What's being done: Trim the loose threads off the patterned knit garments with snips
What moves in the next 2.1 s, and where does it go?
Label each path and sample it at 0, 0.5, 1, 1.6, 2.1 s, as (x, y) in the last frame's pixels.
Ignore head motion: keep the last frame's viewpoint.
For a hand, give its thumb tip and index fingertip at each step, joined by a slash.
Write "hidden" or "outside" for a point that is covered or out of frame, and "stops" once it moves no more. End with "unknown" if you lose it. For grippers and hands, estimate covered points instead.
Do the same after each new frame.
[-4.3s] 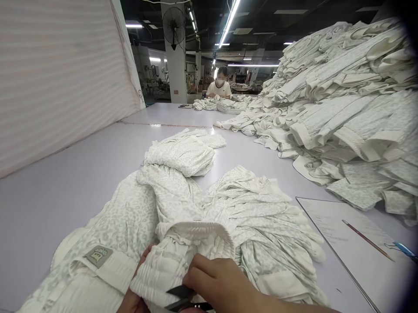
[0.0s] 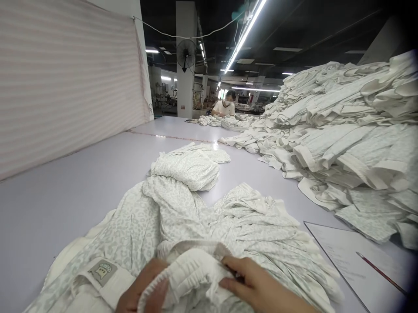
black thread snips: (230, 268) (176, 254) (225, 161) (140, 305) (140, 304)
white patterned knit pants with ribbed waistband: (186, 261) (138, 260) (145, 268) (147, 257) (147, 255)
right hand: (222, 279)/(228, 283) (181, 281)/(174, 260) (219, 158)/(220, 159) outside outside

